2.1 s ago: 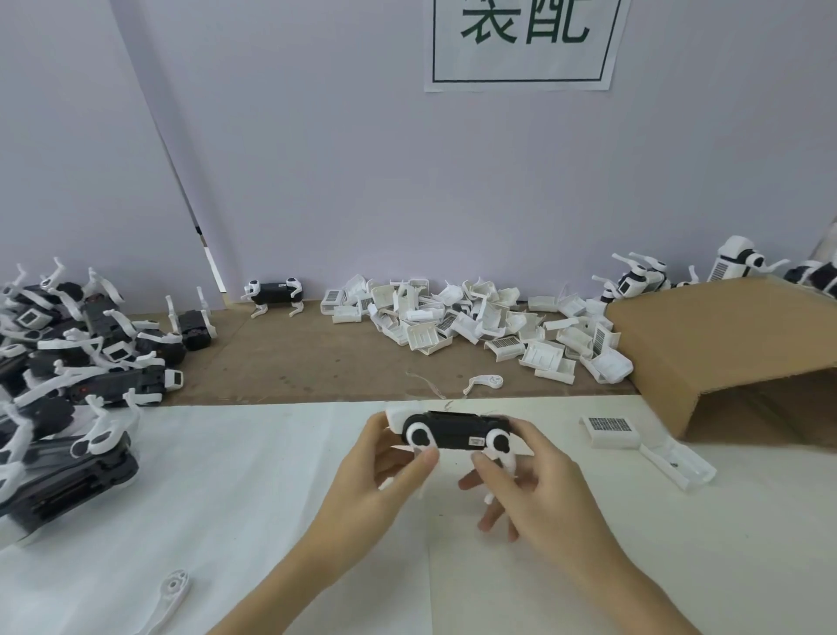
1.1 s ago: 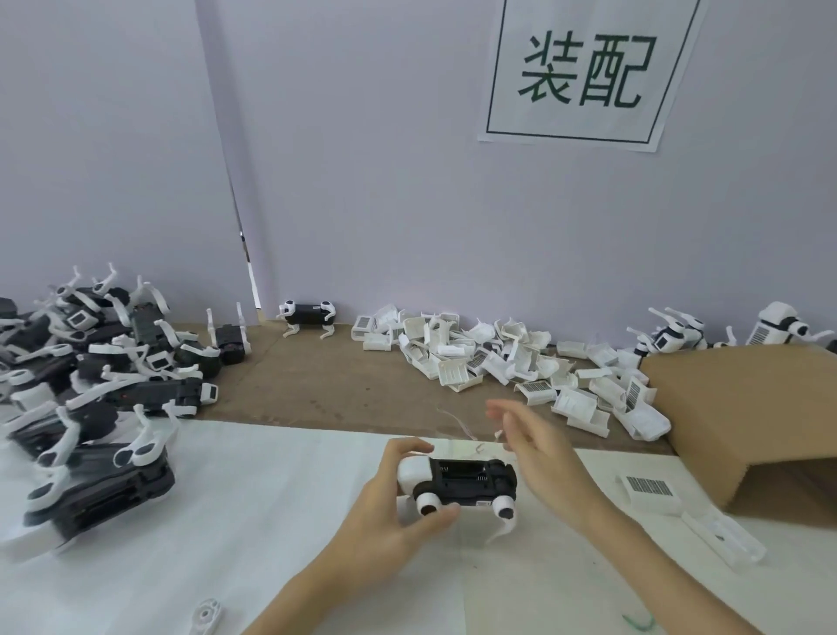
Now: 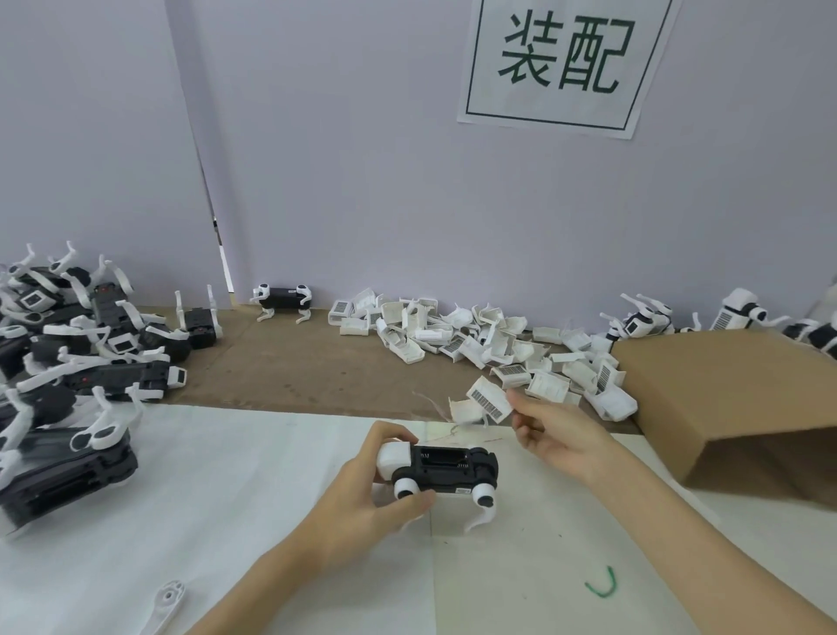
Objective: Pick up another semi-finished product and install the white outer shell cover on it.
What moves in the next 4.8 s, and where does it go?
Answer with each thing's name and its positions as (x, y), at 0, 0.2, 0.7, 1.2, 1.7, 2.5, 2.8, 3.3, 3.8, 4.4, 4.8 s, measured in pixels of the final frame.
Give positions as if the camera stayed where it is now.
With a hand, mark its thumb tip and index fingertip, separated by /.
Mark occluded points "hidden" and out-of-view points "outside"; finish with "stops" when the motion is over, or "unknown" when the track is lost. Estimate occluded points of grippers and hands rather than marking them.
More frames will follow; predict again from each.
black and white robot dog: (441, 469) (440, 469) (440, 471) (452, 484) (456, 491) (454, 510) (452, 507) (444, 485) (446, 486) (467, 496) (465, 479)
white vented shell cover: (490, 399) (502, 409) (519, 439) (491, 478) (468, 492) (456, 517) (452, 513) (451, 478) (453, 481) (484, 478) (482, 471)
left hand: (430, 494)/(416, 443) (430, 496)/(415, 442) (431, 499)/(417, 445) (445, 522)/(434, 453) (464, 540)/(445, 460) (449, 505)/(458, 474) (441, 497)/(449, 481) (447, 499)/(443, 460) (450, 500)/(451, 466) (510, 524)/(471, 444) (464, 481)/(458, 426)
right hand: (502, 399)/(503, 401) (519, 407)/(507, 417) (540, 420)/(527, 442) (452, 501)/(467, 451) (479, 474)/(450, 463) (458, 521)/(460, 486) (457, 515)/(464, 494) (472, 498)/(458, 454) (462, 506)/(465, 455) (487, 510)/(464, 453) (474, 502)/(475, 445)

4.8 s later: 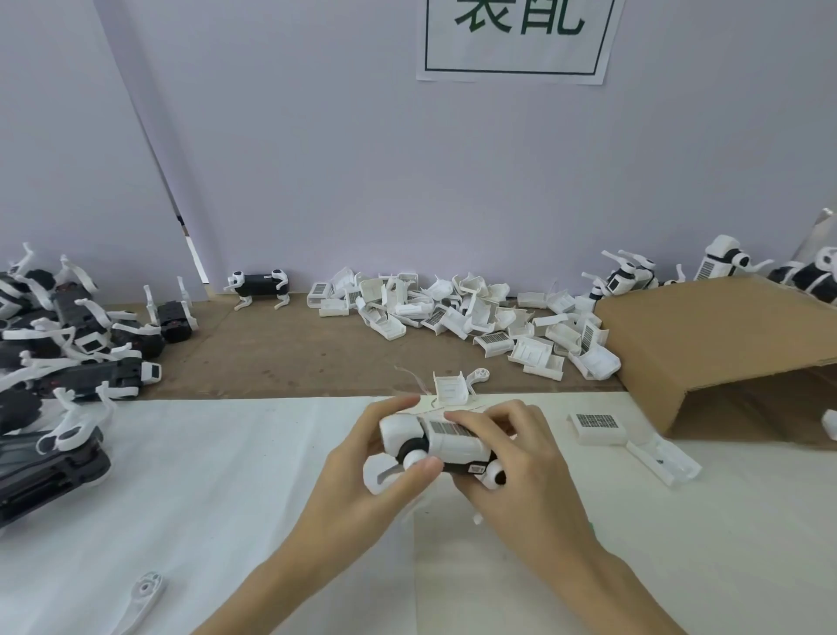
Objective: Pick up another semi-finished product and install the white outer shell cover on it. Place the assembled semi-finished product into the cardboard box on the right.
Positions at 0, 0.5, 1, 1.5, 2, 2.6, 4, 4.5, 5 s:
black and white robot dog: (442, 449) (433, 450) (554, 288) (759, 279) stops
black and white robot dog: (106, 377) (106, 377) (106, 377) (106, 377) (106, 377) (291, 335) (427, 406) (462, 429) (440, 424)
white vented shell cover: (454, 440) (437, 442) hidden hidden hidden hidden hidden hidden hidden
left hand: (429, 451)/(423, 397) (408, 448)/(428, 433) (357, 405)/(380, 390) (369, 406)/(403, 445) (213, 363)/(189, 325) (311, 346)/(325, 341) (417, 435)/(394, 396) (415, 452)/(413, 383) (415, 432)/(392, 375)
right hand: (452, 471)/(448, 414) (441, 485)/(436, 409) (584, 306)/(541, 308) (499, 320)/(490, 321) (450, 348)/(440, 349) (457, 347)/(445, 349) (475, 413)/(481, 381) (489, 397)/(465, 415) (489, 388)/(463, 387)

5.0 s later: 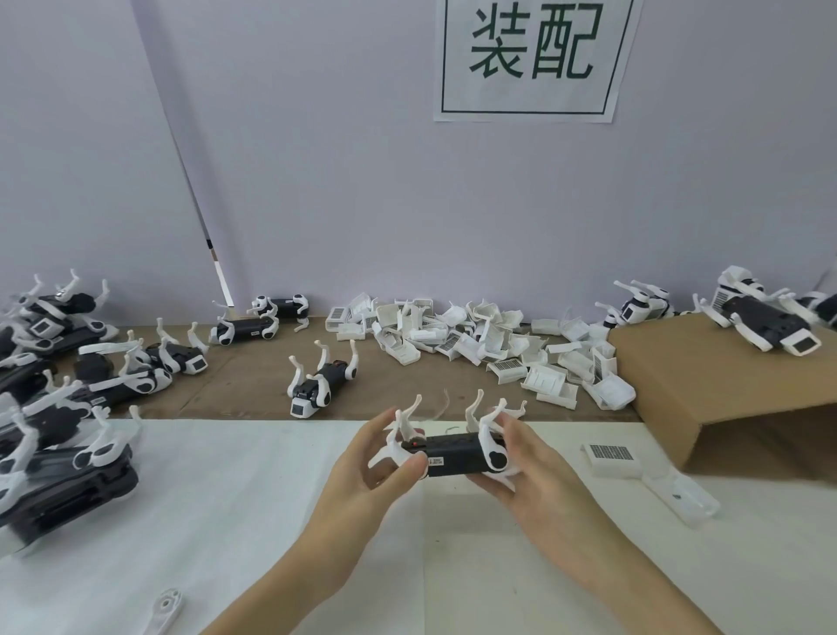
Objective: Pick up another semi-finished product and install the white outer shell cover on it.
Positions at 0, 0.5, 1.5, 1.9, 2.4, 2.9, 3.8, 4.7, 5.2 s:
black and white robot dog: (450, 453) (453, 458) (433, 439) (457, 452) (438, 454) (435, 460) (427, 467) (430, 483) (450, 501)
white vented shell cover: hidden hidden hidden hidden hidden hidden (518, 444) (448, 465) (462, 484)
left hand: (427, 459)/(405, 402) (438, 485)/(421, 409) (431, 470)/(438, 444) (472, 496)/(450, 416) (423, 432)/(425, 427) (421, 494)/(419, 419) (396, 458)/(403, 433) (416, 474)/(428, 440) (422, 489)/(447, 457)
right hand: (500, 417)/(475, 415) (485, 462)/(476, 448) (461, 469)/(443, 446) (481, 478)/(457, 437) (474, 475)/(461, 438) (469, 501)/(473, 426) (502, 444)/(521, 428) (448, 481)/(433, 437) (470, 474)/(468, 500)

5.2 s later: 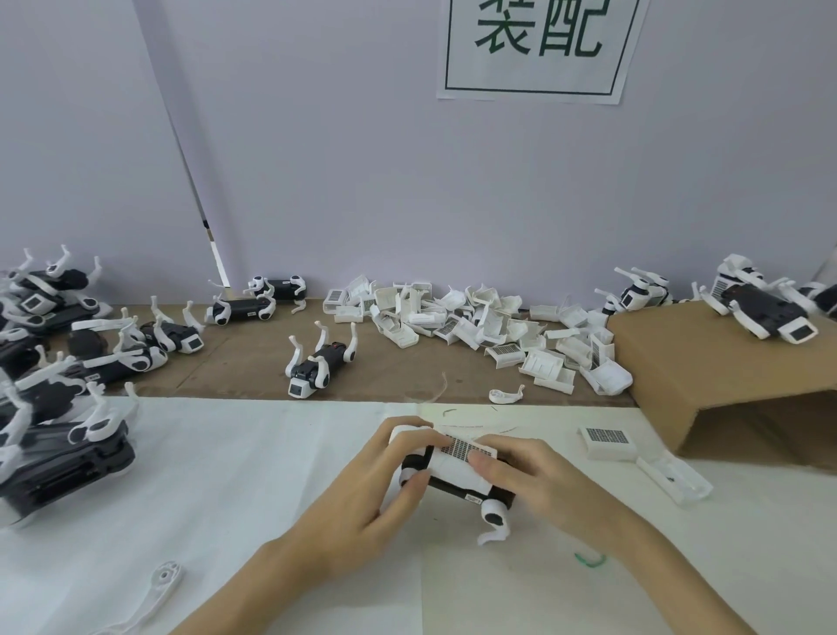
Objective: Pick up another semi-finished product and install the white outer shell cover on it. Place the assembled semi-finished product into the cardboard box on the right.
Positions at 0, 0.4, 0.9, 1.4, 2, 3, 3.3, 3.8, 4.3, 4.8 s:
black and white robot dog: (454, 474) (439, 466) (451, 463) (434, 447) (446, 439) hidden hidden hidden (771, 281) (771, 281)
black and white robot dog: (319, 365) (319, 365) (319, 365) (319, 365) (319, 365) (319, 365) (311, 363) (371, 383) (423, 432) (422, 445)
white vented shell cover: (462, 462) (445, 472) (456, 455) (440, 438) (461, 436) hidden hidden hidden (762, 282) (762, 282)
left hand: (421, 467)/(446, 437) (430, 463)/(431, 424) (448, 485)/(433, 408) (439, 466)/(420, 416) (400, 404)/(423, 392) (368, 410)/(396, 441) (351, 410)/(380, 436) (355, 399)/(357, 408) (385, 414)/(410, 422) (369, 396)/(427, 433)
right hand: (469, 453)/(466, 479) (442, 480)/(441, 446) (476, 434)/(459, 437) (456, 469)/(443, 423) (455, 467)/(456, 426) (416, 347)/(413, 343) (306, 380)/(308, 353) (390, 379)/(383, 378) (487, 437)/(491, 410) (460, 432)/(449, 439)

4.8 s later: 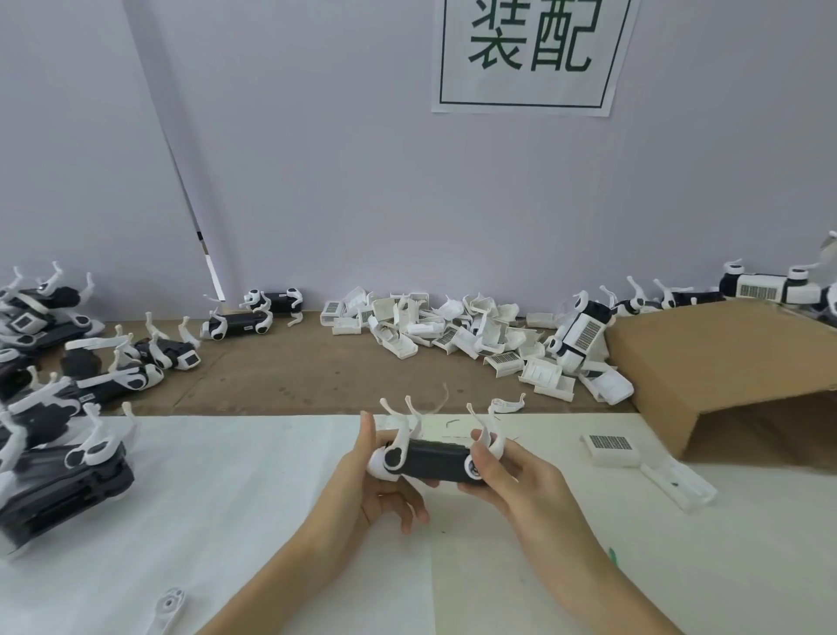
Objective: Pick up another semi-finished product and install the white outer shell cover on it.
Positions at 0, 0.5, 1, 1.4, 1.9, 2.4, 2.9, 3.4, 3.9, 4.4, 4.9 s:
black and white robot dog: (432, 460) (439, 439) (438, 453) (440, 445) (463, 449) (440, 468) (432, 455) (430, 450) (432, 450) (446, 464) (445, 465)
white vented shell cover: hidden hidden hidden hidden hidden hidden (540, 373) (533, 371) (512, 395) (479, 436) (444, 462)
left hand: (376, 410)/(434, 446) (395, 434)/(410, 405) (410, 452)/(405, 416) (483, 474)/(445, 416) (436, 436)/(450, 409) (425, 492)/(419, 432) (419, 466)/(411, 419) (411, 460)/(419, 436) (412, 462)/(419, 438) (442, 500)/(432, 434) (439, 500)/(436, 439)
right hand: (469, 445)/(456, 451) (471, 472)/(481, 413) (469, 461)/(477, 425) (451, 492)/(444, 431) (467, 479)/(470, 429) (471, 497)/(461, 418) (466, 479)/(464, 424) (526, 381)/(532, 355) (489, 401)/(511, 371) (450, 448)/(452, 395) (451, 447)/(422, 424)

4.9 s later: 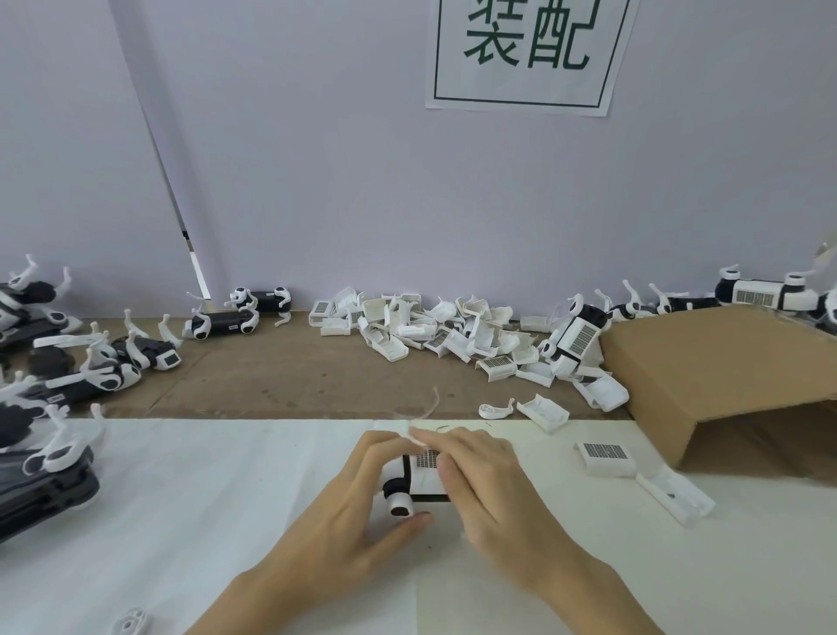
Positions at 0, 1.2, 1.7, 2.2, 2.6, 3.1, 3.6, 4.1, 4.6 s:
black and white robot dog: (432, 477) (425, 477) (403, 470) (418, 456) (422, 453) (406, 455) (530, 346) (726, 261) (726, 261)
white vented shell cover: (430, 473) (426, 477) (408, 461) (421, 453) (433, 447) (410, 455) hidden hidden hidden
black and white robot dog: (43, 501) (43, 501) (43, 501) (43, 501) (43, 501) (43, 501) (43, 501) (43, 501) (180, 449)
black and white robot dog: hidden (24, 468) (24, 468) (24, 468) (24, 468) (24, 468) (24, 468) (24, 468) (100, 445)
left hand: (425, 512)/(423, 447) (429, 506)/(420, 429) (404, 484)/(391, 441) (445, 475)/(424, 435) (400, 437)/(410, 413) (396, 488)/(382, 397) (365, 445)/(368, 417) (186, 433)/(136, 416) (243, 462)/(286, 438)
right hand: (438, 456)/(409, 431) (436, 461)/(435, 439) (417, 493)/(413, 441) (440, 481)/(425, 428) (426, 481)/(428, 427) (426, 499)/(437, 404) (577, 315)/(528, 348) (520, 409)/(481, 429) (475, 440)/(445, 463)

